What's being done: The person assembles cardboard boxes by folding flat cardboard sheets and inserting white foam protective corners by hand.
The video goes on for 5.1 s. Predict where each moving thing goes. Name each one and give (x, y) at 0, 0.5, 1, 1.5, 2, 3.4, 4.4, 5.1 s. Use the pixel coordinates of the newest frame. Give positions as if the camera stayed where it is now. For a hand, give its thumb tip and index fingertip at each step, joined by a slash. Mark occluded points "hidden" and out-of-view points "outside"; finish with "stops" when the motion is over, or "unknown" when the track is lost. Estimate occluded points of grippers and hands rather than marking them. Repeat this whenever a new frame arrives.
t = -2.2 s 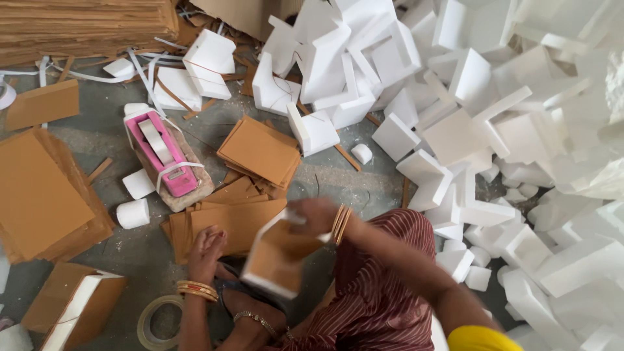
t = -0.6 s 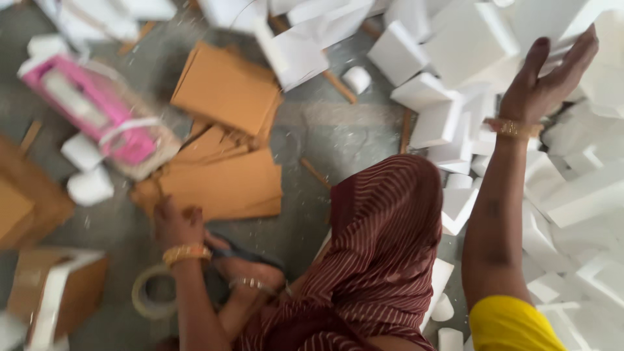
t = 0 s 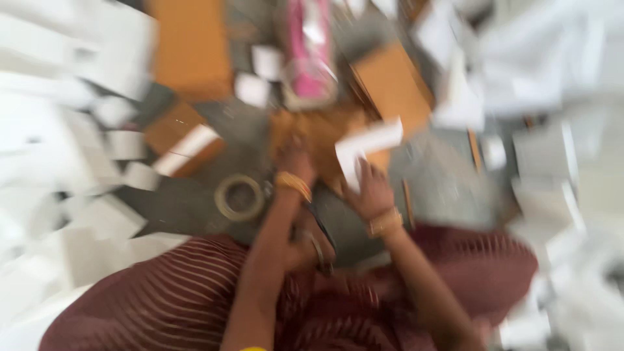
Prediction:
white L-shaped foam corner: (363, 148) (352, 157) (355, 159) (364, 168) (357, 169) (344, 156) (340, 151) (336, 156)
left hand: (313, 159)/(305, 137) (311, 142)/(306, 131) (353, 155)/(316, 135) (356, 168)/(340, 139) (340, 162)/(329, 143) (312, 162)/(313, 141) (316, 176)/(303, 143) (318, 181)/(311, 148)
right hand: (344, 184)/(363, 158) (341, 197)/(351, 175) (338, 199)/(345, 183) (335, 205)/(343, 196) (340, 191)/(352, 157) (357, 168)/(376, 136) (363, 168)/(379, 141) (352, 180)/(362, 147)

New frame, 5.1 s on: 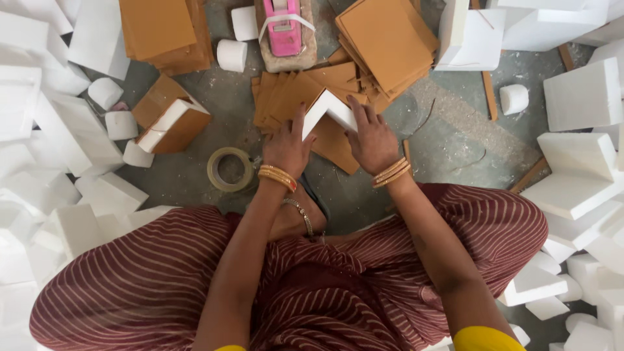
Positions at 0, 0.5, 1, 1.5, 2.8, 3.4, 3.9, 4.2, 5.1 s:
white L-shaped foam corner: (327, 109) (324, 103) (327, 102) (314, 110) (321, 92) (318, 96) (326, 91) (331, 92) (342, 103)
brown cardboard liner sheet: hidden hidden hidden hidden (335, 120) (331, 130) stops
left hand: (314, 139)/(300, 104) (305, 132)/(290, 112) (304, 129)/(287, 112) (310, 93)/(301, 70) (314, 68)/(329, 58) (333, 86)/(330, 66) (319, 113)/(318, 73) (319, 96)/(324, 78) (331, 100)/(335, 84)
right hand: (349, 133)/(354, 94) (348, 127)/(357, 104) (349, 122)/(358, 101) (323, 123)/(339, 100) (324, 141)/(352, 95) (337, 124)/(342, 115) (329, 123)/(343, 121) (325, 107)/(348, 88) (333, 107)/(339, 81)

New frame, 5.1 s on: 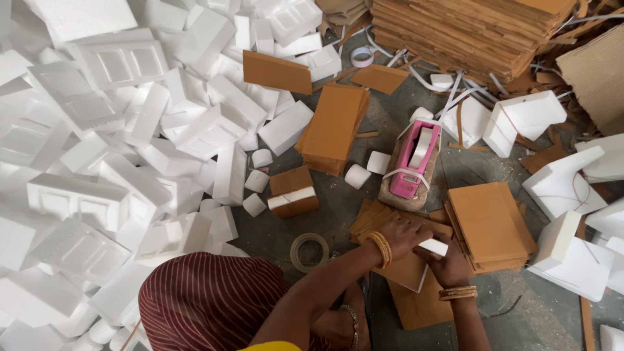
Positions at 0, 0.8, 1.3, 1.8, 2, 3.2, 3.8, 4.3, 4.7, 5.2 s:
white L-shaped foam corner: (425, 252) (408, 227) (407, 224) (409, 224) (408, 224) (415, 229) (403, 213) (405, 213) (405, 209) (410, 209)
brown cardboard liner sheet: (403, 266) (403, 248) (406, 248) (402, 247) (402, 247) (400, 249) (394, 236) stops
left hand: (416, 244)/(425, 234) (401, 240)/(385, 199) (411, 233)/(387, 203) (392, 226)/(389, 208) (392, 228)/(388, 211) (401, 225)/(403, 212) (390, 217)/(392, 200) (393, 216)/(392, 201) (392, 211)/(395, 200) (392, 210)/(397, 198)
right hand: (416, 250)/(430, 233) (412, 237)/(425, 226) (418, 238)/(429, 224) (415, 234)/(431, 223) (414, 236)/(430, 226) (416, 233)/(431, 218) (406, 223)/(417, 210) (431, 182)/(429, 184) (412, 208)/(413, 211) (410, 222)/(421, 230)

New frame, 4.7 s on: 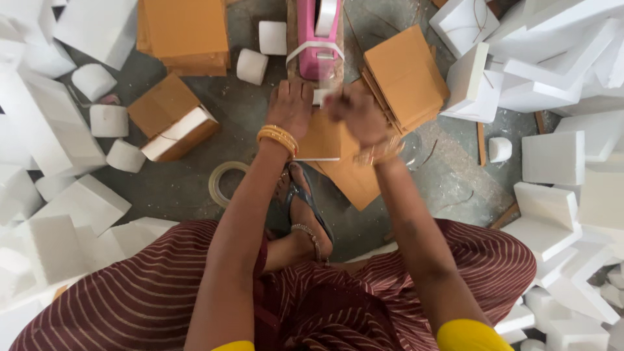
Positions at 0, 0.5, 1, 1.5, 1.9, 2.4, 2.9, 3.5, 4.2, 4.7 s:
white L-shaped foam corner: (320, 99) (326, 99) (323, 105) (324, 108) (322, 108) (333, 136) (316, 107) (313, 101) (313, 104) (321, 101)
brown cardboard liner sheet: (317, 136) (314, 136) (314, 138) (319, 135) (319, 137) (324, 153) (322, 132) (310, 123) (320, 133) (317, 131)
left hand: (305, 106)/(306, 91) (305, 105)/(308, 89) (303, 110)/(307, 94) (306, 111)/(308, 97) (306, 116)/(309, 100) (318, 134)/(321, 115) (298, 121)/(287, 100) (315, 153)/(315, 150) (319, 115)/(287, 76) (309, 107)/(305, 82)
right hand: (330, 98)/(330, 100) (326, 111)/(339, 115) (323, 120)/(336, 98) (327, 77)/(335, 43) (319, 82)/(331, 46) (331, 113)/(336, 88) (354, 113)/(355, 102) (351, 123)/(354, 100) (334, 114)/(334, 68) (333, 112)/(340, 61)

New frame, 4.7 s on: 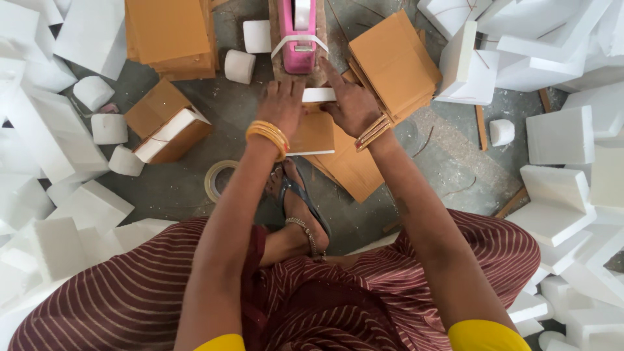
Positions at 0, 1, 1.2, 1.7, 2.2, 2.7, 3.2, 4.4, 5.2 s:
white L-shaped foam corner: (312, 98) (316, 95) (315, 96) (319, 98) (317, 104) (314, 105) (322, 127) (308, 113) (302, 90)
brown cardboard liner sheet: (311, 129) (306, 127) (305, 130) (313, 129) (314, 129) (314, 131) (319, 145) (311, 131) (304, 107)
left hand: (302, 106)/(296, 82) (298, 102)/(298, 87) (298, 107)/(297, 88) (298, 108)/(300, 92) (301, 114)/(301, 94) (299, 113)/(300, 100) (305, 127)/(309, 111) (290, 121)/(282, 104) (300, 100)/(296, 71)
right hand: (325, 108)/(325, 57) (314, 120)/(315, 120) (313, 109)/(314, 111) (316, 115)/(337, 94) (333, 77)/(333, 49) (306, 76)/(315, 42) (317, 104)/(311, 76) (350, 104)/(352, 91) (319, 110)/(320, 85)

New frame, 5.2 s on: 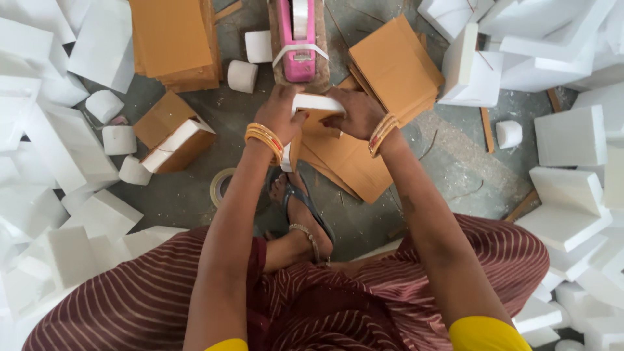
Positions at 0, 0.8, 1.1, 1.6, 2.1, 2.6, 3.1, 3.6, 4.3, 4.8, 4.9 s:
white L-shaped foam corner: (307, 105) (314, 96) (316, 94) (317, 97) (311, 104) (313, 105) (333, 132) (327, 112) (359, 104) (341, 110) (337, 111)
brown cardboard liner sheet: (310, 122) (310, 116) (316, 108) (315, 110) hidden hidden hidden hidden (355, 140) (342, 150) (339, 150)
left hand: (305, 114)/(301, 87) (304, 109)/(299, 86) (305, 105)/(298, 84) (302, 109)/(297, 82) (303, 110)/(298, 88) (303, 117)/(298, 89) (317, 135)/(318, 117) (303, 125)/(293, 107) (335, 131)/(317, 94) (342, 140)/(310, 100) (340, 139)/(313, 105)
right hand: (325, 125)/(325, 100) (317, 121)/(318, 120) (319, 116)/(319, 120) (319, 119)/(326, 127) (315, 76)/(322, 43) (308, 64)/(312, 35) (324, 108)/(335, 70) (380, 105)/(385, 86) (374, 145)/(374, 117) (361, 152)/(369, 122) (360, 153)/(370, 121)

